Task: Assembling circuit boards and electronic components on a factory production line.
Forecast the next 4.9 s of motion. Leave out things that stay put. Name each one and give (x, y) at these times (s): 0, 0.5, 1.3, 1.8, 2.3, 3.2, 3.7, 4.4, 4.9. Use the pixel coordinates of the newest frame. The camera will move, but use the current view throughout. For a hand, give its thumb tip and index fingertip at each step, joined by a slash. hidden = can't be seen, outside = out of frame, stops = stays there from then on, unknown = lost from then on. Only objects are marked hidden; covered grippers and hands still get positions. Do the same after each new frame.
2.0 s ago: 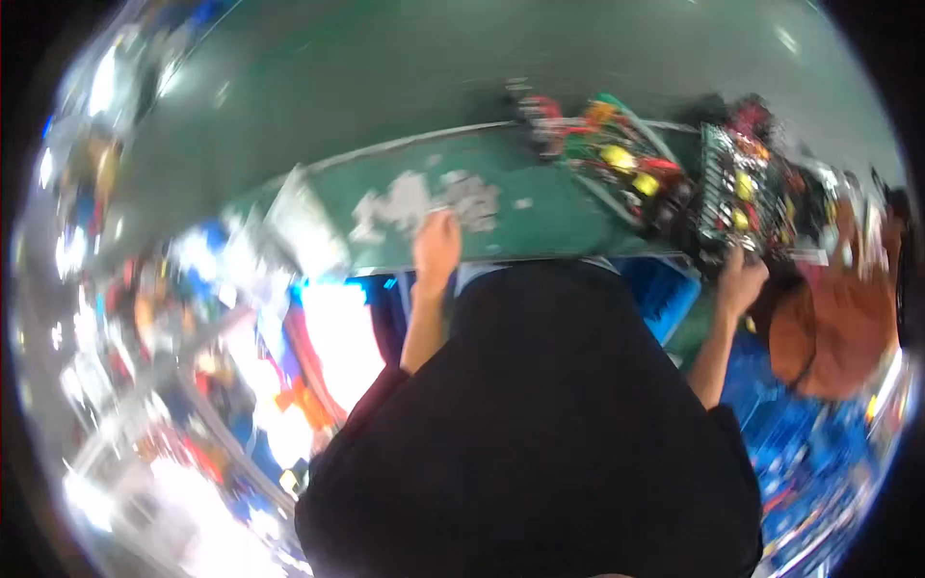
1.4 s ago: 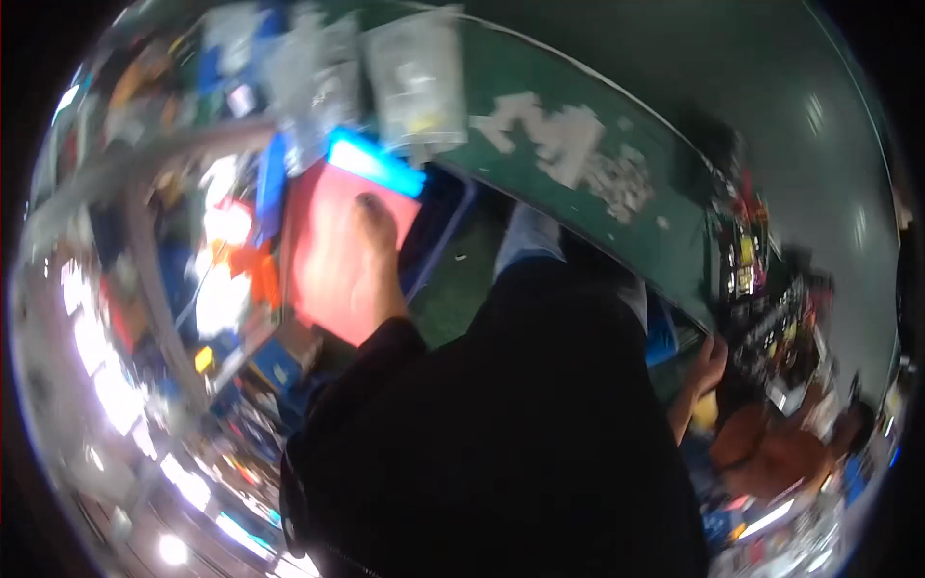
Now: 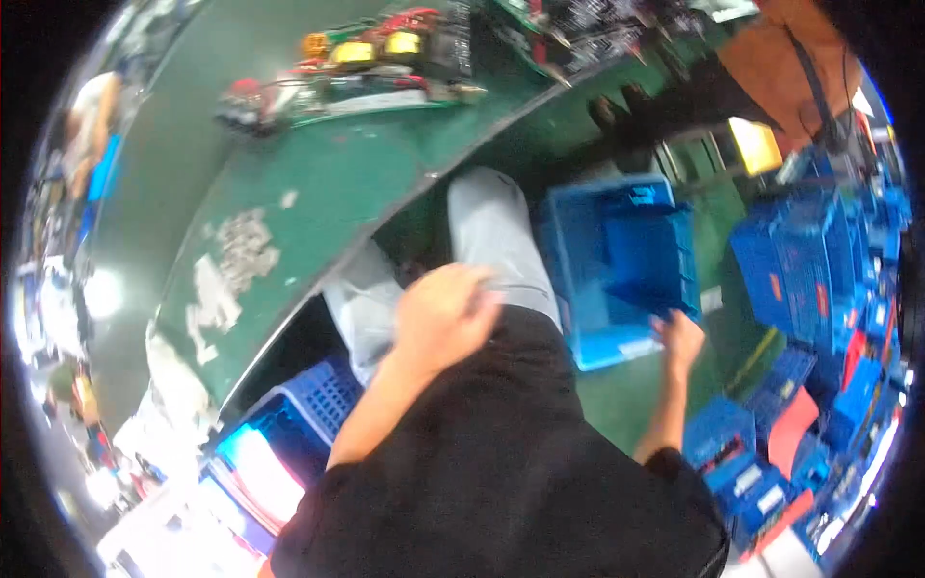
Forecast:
blue metal casing: (646, 263) (573, 43) (179, 393) (200, 291) (366, 101) (368, 113) stops
green circuit board with fans and socket panel: (379, 65) (379, 65) (399, 62) (414, 17) outside (550, 177) (536, 201) (527, 196) (524, 200)
left hand: (493, 303)/(483, 277) (339, 235)/(245, 123) (194, 444)/(191, 424) (179, 360)/(184, 331) (328, 134)/(341, 154) (287, 36)/(324, 50) (348, 76)/(369, 76) (314, 86)/(341, 90) (309, 97)/(340, 86)
right hand: (667, 311)/(667, 320) (877, 155)/(853, 121) (492, 33)/(488, 22) outside outside (674, 284)/(658, 261) (633, 279)/(623, 269) (632, 274)/(626, 251) (635, 269)/(625, 232)

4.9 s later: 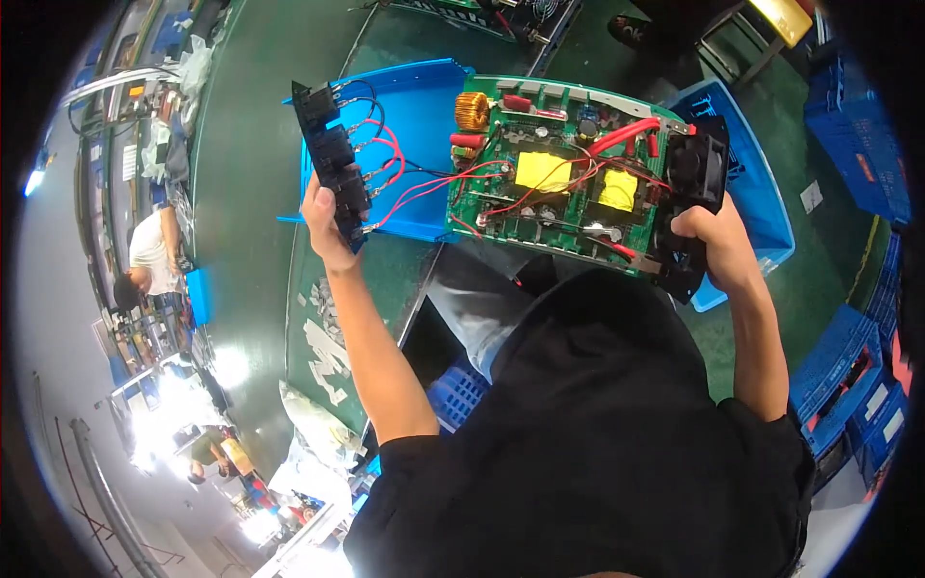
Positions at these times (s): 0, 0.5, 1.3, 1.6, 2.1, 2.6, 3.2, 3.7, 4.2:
blue metal casing: (393, 150) (393, 150) (397, 155) (413, 154) (414, 157) (441, 153) (369, 144) (407, 160) (413, 171)
green circuit board with fans and socket panel: (564, 173) (547, 160) (560, 152) (538, 161) (459, 151) (406, 155) (387, 142) (409, 154) (414, 179)
left hand: (319, 190)/(344, 157) (298, 172)/(342, 151) (297, 184)/(301, 184) (293, 176)/(303, 175) (236, 179)/(261, 165) (255, 174)/(303, 172) (293, 196)/(329, 193) (317, 214)/(355, 220) (400, 217)/(422, 230)
right hand: (685, 218)/(668, 176) (674, 183)/(655, 152) (691, 184)/(672, 145) (669, 183)/(652, 150) (568, 138)/(576, 127) (494, 158)/(512, 105) (379, 203)/(395, 193) (448, 115)/(497, 105) (510, 194)/(548, 220)

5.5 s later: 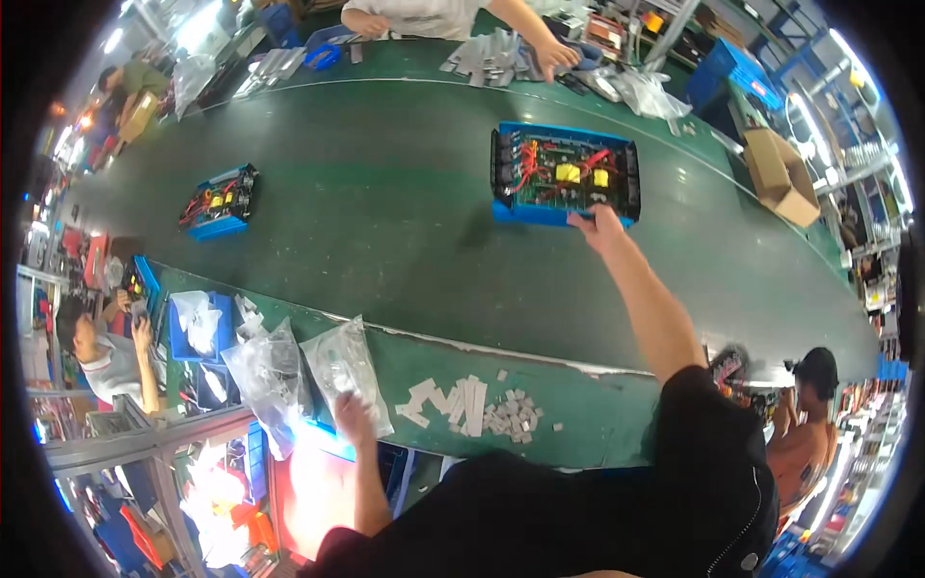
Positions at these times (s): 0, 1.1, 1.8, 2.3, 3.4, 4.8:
blue metal casing: (564, 181) (404, 62) stops
green circuit board with fans and socket panel: (702, 416) (702, 416) (669, 401) (675, 390) (601, 405) (609, 438)
left hand: (355, 399)/(352, 390) (338, 487)/(338, 488) (397, 498)/(389, 499) (424, 473)/(421, 480) (581, 338)/(596, 325) (453, 399)/(442, 390)
right hand: (591, 206)/(584, 207) (511, 101)/(498, 112) (690, 452)/(671, 454) (691, 444)/(680, 449) (640, 450)/(634, 453) (543, 469)/(547, 463)

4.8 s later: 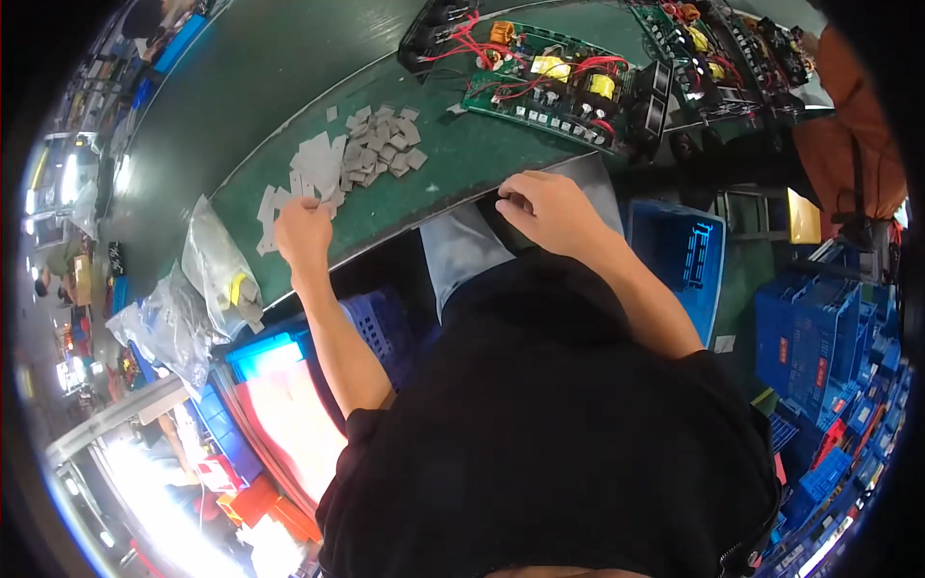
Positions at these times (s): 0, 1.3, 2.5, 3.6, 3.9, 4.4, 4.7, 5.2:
long gray insulating strip: (321, 202) (508, 185) (557, 135) (561, 137) (562, 131) (560, 131) (549, 130) (549, 130)
short gray insulating strip: hidden hidden hidden hidden hidden hidden (274, 236) (258, 251)
left hand: (327, 202)/(318, 204) (474, 191)/(475, 179) (516, 123)/(510, 123) (528, 131)/(501, 123) (523, 129)/(497, 125) (522, 125)/(498, 125) (495, 157)/(478, 161) (300, 225)/(283, 237)
right hand: (508, 208)/(511, 196) (545, 187)/(539, 181) (604, 154)/(615, 156) (593, 159)/(625, 150) (551, 129)/(613, 85) (603, 152)/(655, 99) (568, 145)/(580, 118) (376, 228)/(377, 219)

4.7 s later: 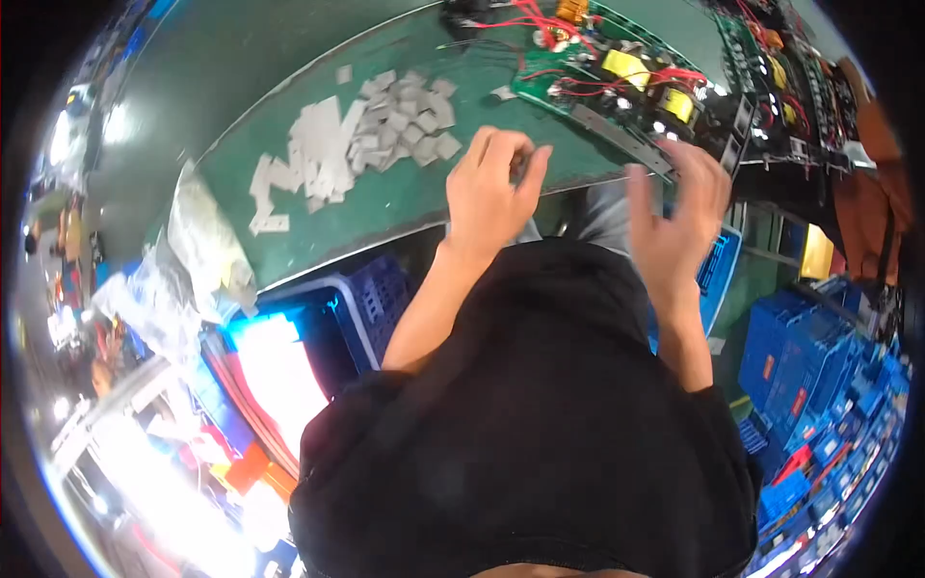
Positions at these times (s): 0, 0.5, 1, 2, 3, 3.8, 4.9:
short gray insulating strip: (269, 224) (251, 232) (271, 228) (721, 30) (694, 42) stops
left hand: (545, 153)/(525, 154) (300, 195)/(279, 207) (283, 210)/(278, 209) (678, 58)/(665, 56) (652, 59)/(644, 47) (649, 66)/(664, 60) (643, 69)/(660, 64)
right hand: (637, 166)/(662, 143) (392, 217)/(394, 207) (426, 204)/(427, 191) (717, 83)/(719, 80) (694, 90)/(703, 101) (697, 97)/(712, 103) (697, 96)/(710, 97)

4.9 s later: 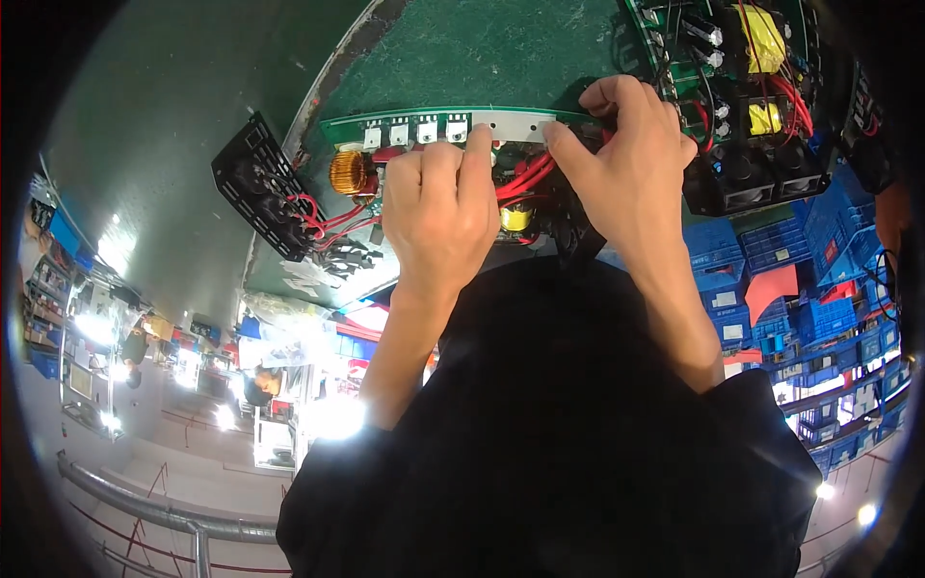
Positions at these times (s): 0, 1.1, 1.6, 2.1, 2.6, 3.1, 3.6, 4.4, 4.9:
small gray insulating cap: hidden hidden (341, 229) (364, 212) (350, 287) (408, 277) (392, 116) (386, 125) (321, 209)
small gray insulating cap: hidden hidden hidden (337, 227) (339, 298) (401, 266) (338, 258) (339, 258) (347, 276)
left hand: (464, 169)/(485, 137) (342, 286)/(345, 284) (351, 255)/(339, 251) (354, 235)/(349, 231) (341, 303)/(341, 292) (391, 271)/(394, 257) (338, 262)/(340, 253) (339, 260)/(342, 252) (347, 273)/(358, 256)
right hand: (566, 130)/(600, 102) (337, 287)/(330, 276) (345, 232)/(338, 216) (360, 209)/(365, 200) (347, 284)/(350, 277) (424, 270)/(425, 259) (414, 111)/(411, 92) (441, 129)/(405, 110) (384, 305)/(343, 303)

